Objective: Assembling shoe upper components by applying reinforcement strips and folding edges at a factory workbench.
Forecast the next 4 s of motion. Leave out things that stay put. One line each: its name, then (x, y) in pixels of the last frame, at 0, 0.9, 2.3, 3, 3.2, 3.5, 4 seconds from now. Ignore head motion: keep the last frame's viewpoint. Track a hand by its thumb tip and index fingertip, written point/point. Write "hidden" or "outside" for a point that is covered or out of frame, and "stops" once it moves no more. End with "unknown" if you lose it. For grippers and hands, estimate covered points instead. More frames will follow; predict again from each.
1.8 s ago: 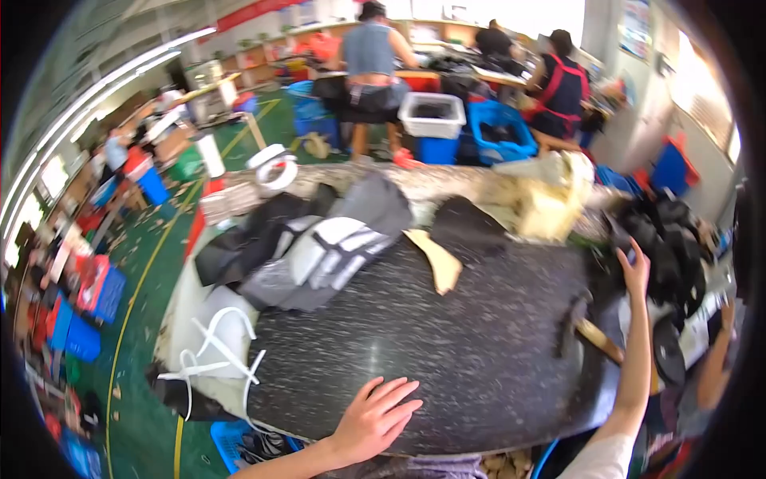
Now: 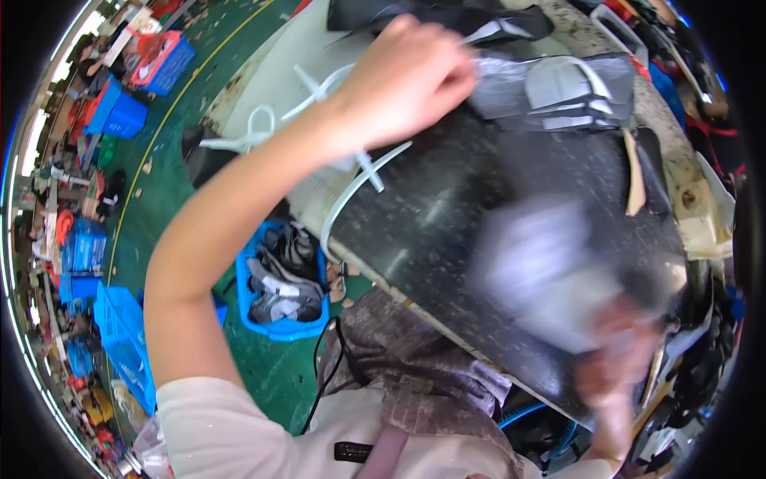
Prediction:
black and grey shoe upper: (563, 263) (549, 317) (554, 310) (541, 299) (539, 303) (542, 307) (565, 315)
white reinforcement strip: (351, 194) (466, 385) (493, 335) (469, 313) (471, 311) (513, 326) (527, 333)
left hand: (479, 90)/(475, 78) (486, 406)/(516, 389) (502, 331)/(517, 322) (477, 299)/(497, 288) (473, 283)/(486, 271) (493, 373)/(523, 338) (524, 390)/(572, 347)
right hand: (543, 374)/(550, 349) (509, 426)/(525, 413) (543, 378)/(545, 349) (502, 348)/(514, 319) (492, 359)/(514, 326) (515, 382)/(539, 345) (516, 387)/(529, 351)

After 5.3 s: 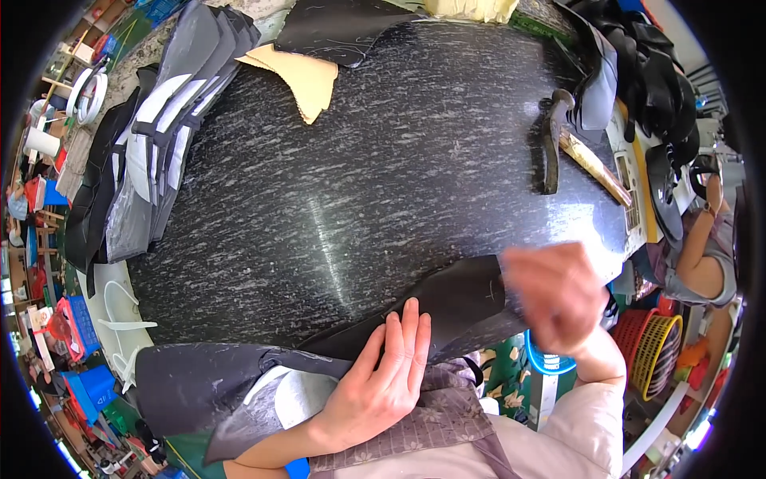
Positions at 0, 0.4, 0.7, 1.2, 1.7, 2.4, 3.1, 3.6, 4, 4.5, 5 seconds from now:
black and grey shoe upper: (353, 347) (343, 352) (354, 355) (363, 353) (365, 368) (359, 368) (376, 351) (608, 76) (601, 79) stops
black and grey shoe upper: (150, 132) (150, 132) (150, 132) (150, 132) (150, 132) (150, 132) (150, 132) (150, 132) (178, 123) (146, 165) (327, 307)
left hand: (397, 353)/(414, 318) (404, 366)/(409, 324) (309, 360)/(308, 354) (293, 401)/(287, 368) (313, 392)/(327, 368) (292, 398)/(292, 377) (308, 401)/(313, 374) (256, 292)/(234, 249) (164, 137)/(155, 120) (160, 125)/(193, 129) (152, 322)/(146, 314)
right hand: (516, 289)/(508, 273) (442, 369)/(430, 328) (410, 377)/(374, 347) (424, 377)/(396, 345) (402, 370)/(369, 358) (374, 397)/(356, 387) (423, 361)/(412, 353) (646, 68)/(644, 59) (402, 78)/(374, 68) (166, 94)/(127, 112) (385, 368)/(357, 367)

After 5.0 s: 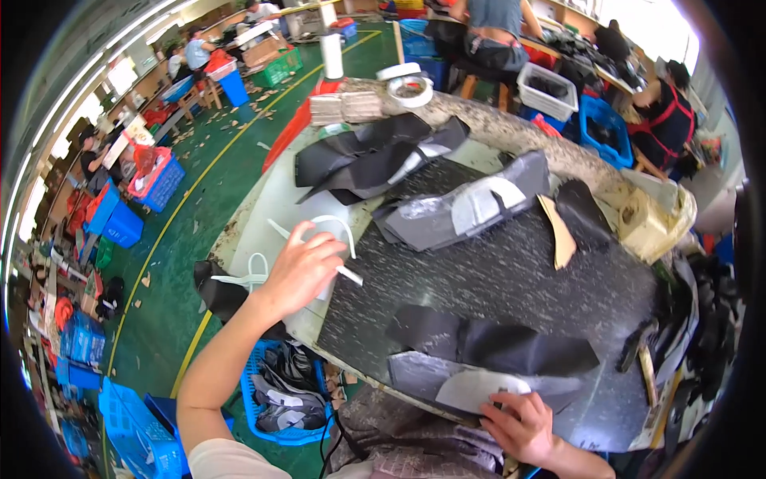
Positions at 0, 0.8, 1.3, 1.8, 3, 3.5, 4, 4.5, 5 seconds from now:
black and grey shoe upper: (485, 365) (499, 365) (493, 366) (479, 369) (477, 371) (495, 380) (477, 390) (476, 395) (489, 393)
white reinforcement strip: (317, 254) (501, 389) (501, 388) (474, 388) (483, 381) (505, 390) (446, 371) hidden hidden
left hand: (333, 273)/(337, 264) (470, 393)/(476, 382) (476, 386)/(486, 376) (439, 388)/(448, 378) (432, 420)/(466, 393) (507, 376)/(502, 360) (506, 401)/(537, 373) (502, 414)/(526, 398) (499, 432)/(515, 411)
right hand: (486, 423)/(483, 409) (543, 389)/(550, 383) (535, 404)/(530, 385) (499, 416)/(491, 395) (482, 426)/(489, 402) (478, 430)/(476, 404) (529, 426)/(535, 405) (549, 429)/(552, 412) (539, 440)/(552, 391)

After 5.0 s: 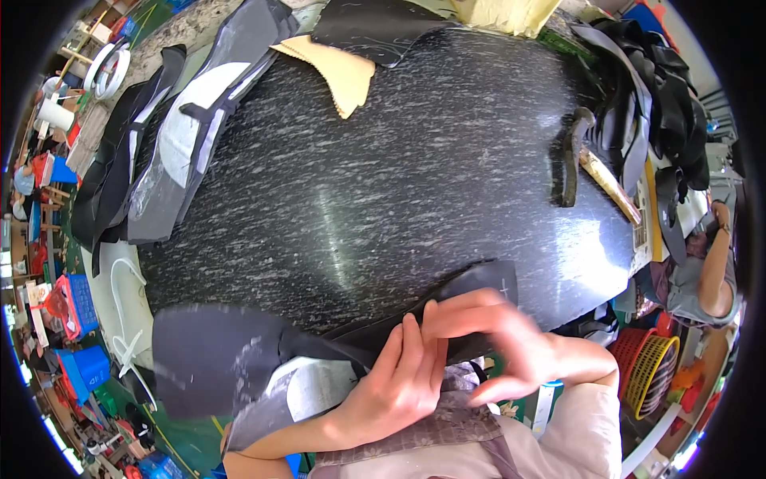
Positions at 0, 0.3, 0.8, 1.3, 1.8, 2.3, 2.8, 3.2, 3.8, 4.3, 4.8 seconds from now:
black and grey shoe upper: (359, 347) (367, 356) (390, 356) (393, 353) (405, 341) (405, 340) (414, 336) (401, 318) (614, 99) stops
black and grey shoe upper: (197, 117) (197, 117) (197, 117) (197, 117) (197, 117) (197, 117) (197, 117) (197, 117) (197, 117) (217, 103) (224, 162)
stack of grey shoe uppers: (209, 129) (209, 129) (209, 129) (209, 129) (209, 129) (209, 129) (209, 129) (209, 129) (209, 129) (234, 113) (233, 189)
left hand: (419, 371)/(426, 333) (334, 363)/(330, 358) (321, 382)/(328, 356) (336, 378)/(350, 355) (315, 375)/(319, 366) (254, 367)/(258, 353) (343, 396)/(363, 360) (323, 394)/(343, 369) (345, 303)/(352, 271) (222, 148)/(174, 104) (204, 158)/(224, 141)
right hand: (456, 401)/(438, 327) (424, 378)/(395, 348) (427, 386)/(410, 333) (426, 362)/(404, 346) (397, 381)/(365, 362) (392, 375)/(344, 367) (440, 367)/(438, 352) (424, 361)/(420, 351) (643, 104)/(648, 99) (298, 155)/(229, 143) (272, 123)/(204, 135)

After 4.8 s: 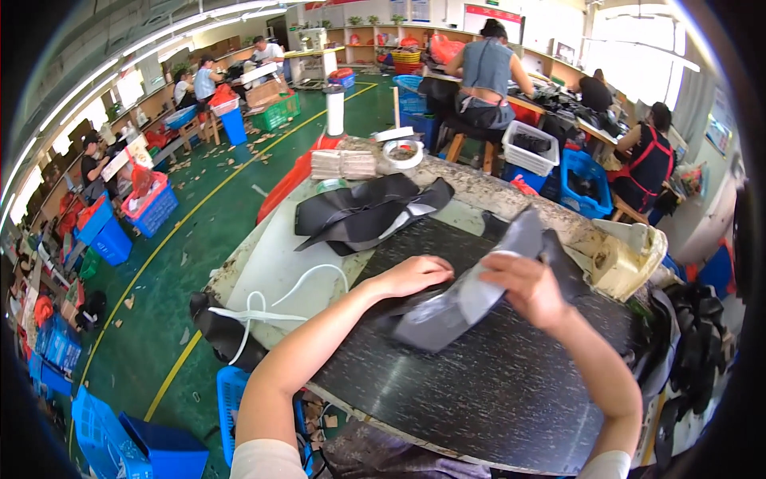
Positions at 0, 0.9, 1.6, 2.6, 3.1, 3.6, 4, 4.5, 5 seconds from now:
black and grey shoe upper: (473, 293) (471, 395) (485, 398) (484, 395) (473, 396) (467, 395) (471, 397) (478, 409) (464, 417)
white reinforcement strip: (305, 275) (335, 267) (500, 432) (480, 418) (455, 412) (453, 404) (462, 407) (462, 415) (431, 405)
stack of grey shoe uppers: (443, 305) (430, 250) stops
left hand: (446, 277)/(452, 275) (329, 284)/(340, 277) (460, 435)/(469, 425) (459, 426)/(472, 416) (434, 413)/(446, 403) (424, 398)/(432, 386) (422, 408)/(434, 383) (430, 455)/(449, 432) (489, 447)/(494, 442)
right hand: (507, 295)/(485, 276) (456, 446)/(459, 421) (524, 440)/(530, 431) (487, 450)/(483, 429) (462, 452)/(469, 417) (442, 435)/(446, 410) (449, 454)/(454, 414) (467, 464)/(472, 437) (456, 474)/(454, 455)

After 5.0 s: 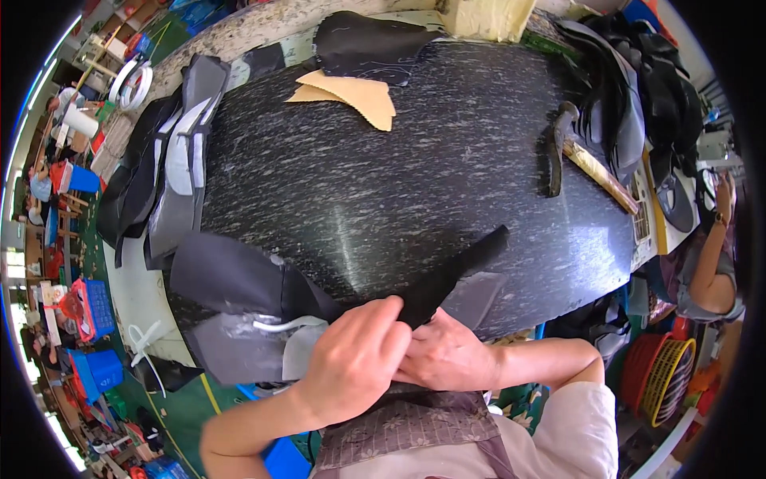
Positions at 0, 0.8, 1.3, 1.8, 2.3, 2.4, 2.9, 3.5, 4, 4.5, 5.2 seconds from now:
black and grey shoe upper: (341, 317) (354, 323) (360, 322) (356, 323) (365, 324) (368, 321) (361, 332) (358, 335) (350, 332) (339, 334) (365, 340)
white reinforcement strip: (293, 325) (275, 347) (278, 351) (275, 348) (253, 335) hidden hidden hidden hidden hidden hidden
left hand: (398, 342)/(399, 336) (410, 344)/(430, 308) (416, 340)/(434, 307) (421, 354)/(430, 315) (346, 345)/(347, 339) (344, 348)/(348, 334) (332, 351)/(339, 334) (301, 356)/(311, 336) (307, 354)/(312, 334) (291, 346)/(297, 333) (312, 384)/(323, 340)
right hand: (402, 371)/(385, 348) (487, 311)/(483, 279) (486, 284)/(466, 274) (462, 361)/(437, 308) (414, 357)/(386, 337) (417, 352)/(387, 336) (418, 355)/(385, 325) (407, 369)/(400, 359) (383, 372)/(371, 358) (373, 373)/(362, 358) (408, 365)/(397, 343)

